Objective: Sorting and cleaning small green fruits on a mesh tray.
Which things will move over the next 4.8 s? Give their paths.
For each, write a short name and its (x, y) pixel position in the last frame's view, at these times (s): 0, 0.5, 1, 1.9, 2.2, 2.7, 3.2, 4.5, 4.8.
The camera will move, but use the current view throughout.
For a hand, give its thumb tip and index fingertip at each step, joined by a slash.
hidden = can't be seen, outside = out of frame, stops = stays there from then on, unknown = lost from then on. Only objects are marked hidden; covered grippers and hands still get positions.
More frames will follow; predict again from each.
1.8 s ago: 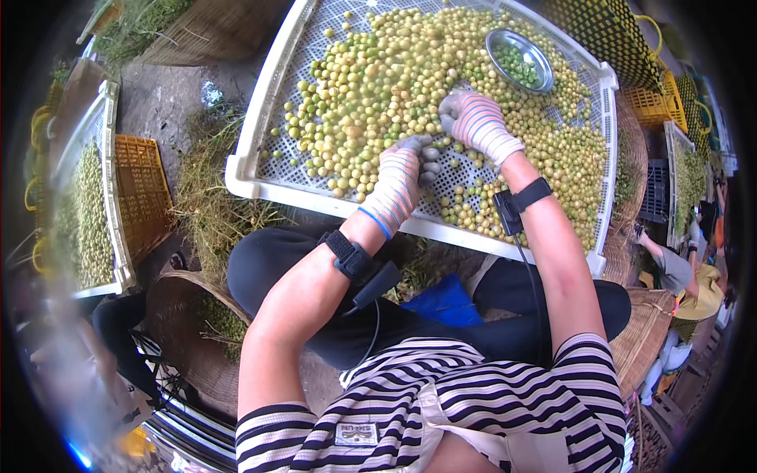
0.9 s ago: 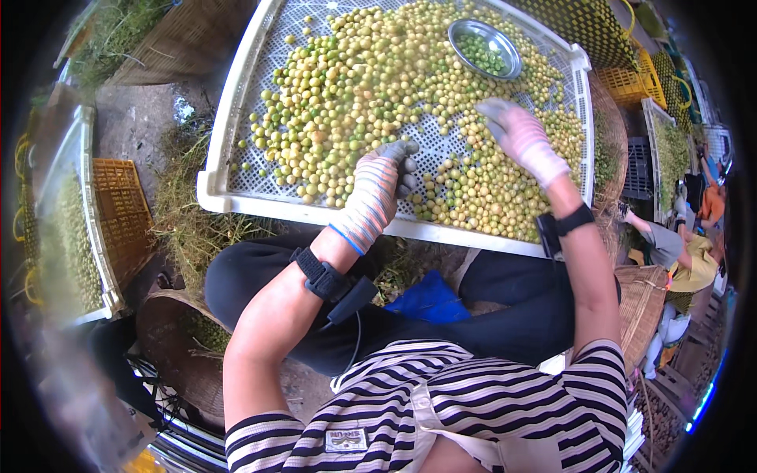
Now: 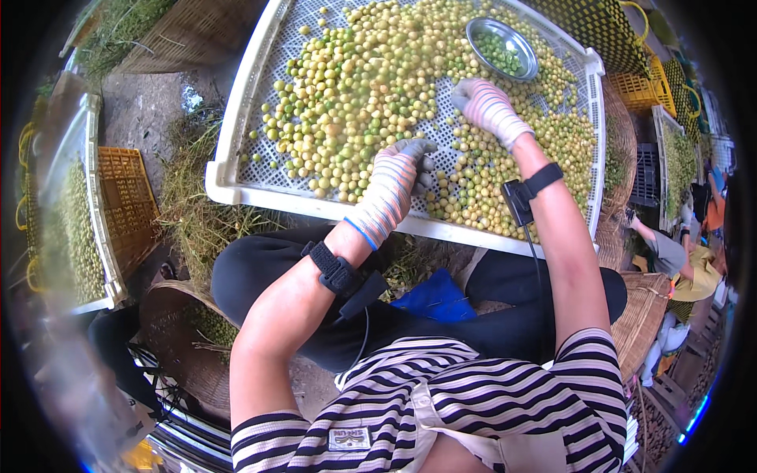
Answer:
left hand: (421, 143)/(433, 148) (456, 156)/(456, 163) (451, 153)/(451, 152) (443, 149)/(447, 148) (454, 154)/(457, 155) (465, 170)/(464, 178) (459, 165)/(463, 168) (415, 124)/(427, 128) (430, 133)/(437, 134)
right hand: (455, 100)/(460, 98) (451, 128)/(454, 122) (470, 160)/(471, 156) (491, 168)/(492, 161) (486, 154)/(490, 154) (478, 137)/(481, 137) (487, 105)/(488, 101) (470, 190)/(468, 189) (441, 271)/(451, 264)

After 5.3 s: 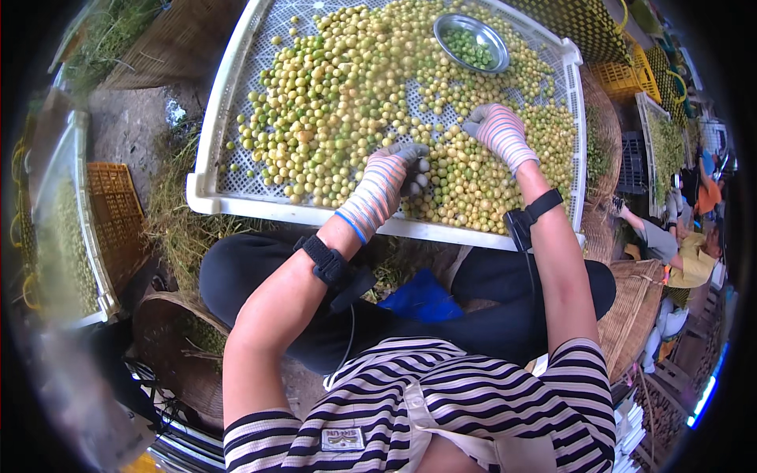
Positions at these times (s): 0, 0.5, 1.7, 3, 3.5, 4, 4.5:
handful of small green fruits: hidden (424, 179) (433, 196) (387, 185) (398, 193) (402, 187) hidden
left hand: (418, 149)/(425, 152) (428, 146)/(436, 158) (446, 175)/(452, 184) (379, 135)/(400, 156) (385, 142)/(412, 168) (402, 142)/(420, 158) (404, 162)/(407, 168)
right hand: (467, 127)/(475, 126) (489, 119)/(489, 109) (464, 94)/(464, 89) (402, 160)/(392, 154) (407, 181)/(405, 172) (410, 164)/(406, 165) (413, 178)/(419, 175)

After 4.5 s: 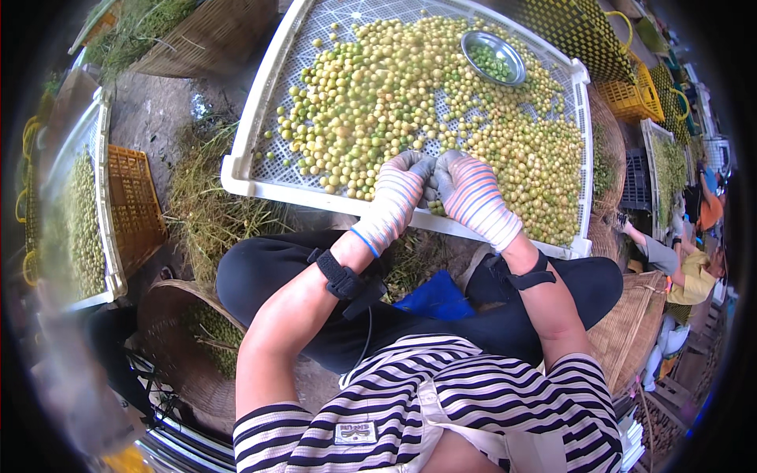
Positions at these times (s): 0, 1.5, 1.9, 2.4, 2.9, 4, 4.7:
handful of small green fruits: hidden (400, 170) (381, 160) (364, 149) (385, 147) (339, 115) (324, 119)
left hand: (432, 161)/(434, 167) (394, 142)/(409, 149) (364, 131)/(386, 139) (353, 121)/(370, 130) (374, 115)/(393, 128) (320, 88)/(343, 91) (307, 93)/(320, 90)
right hand: (440, 176)/(445, 173) (429, 113)/(426, 108) (401, 121)/(403, 110) (407, 154)/(407, 150) (407, 102)/(401, 95) (396, 188)/(390, 183) (417, 158)/(413, 149)

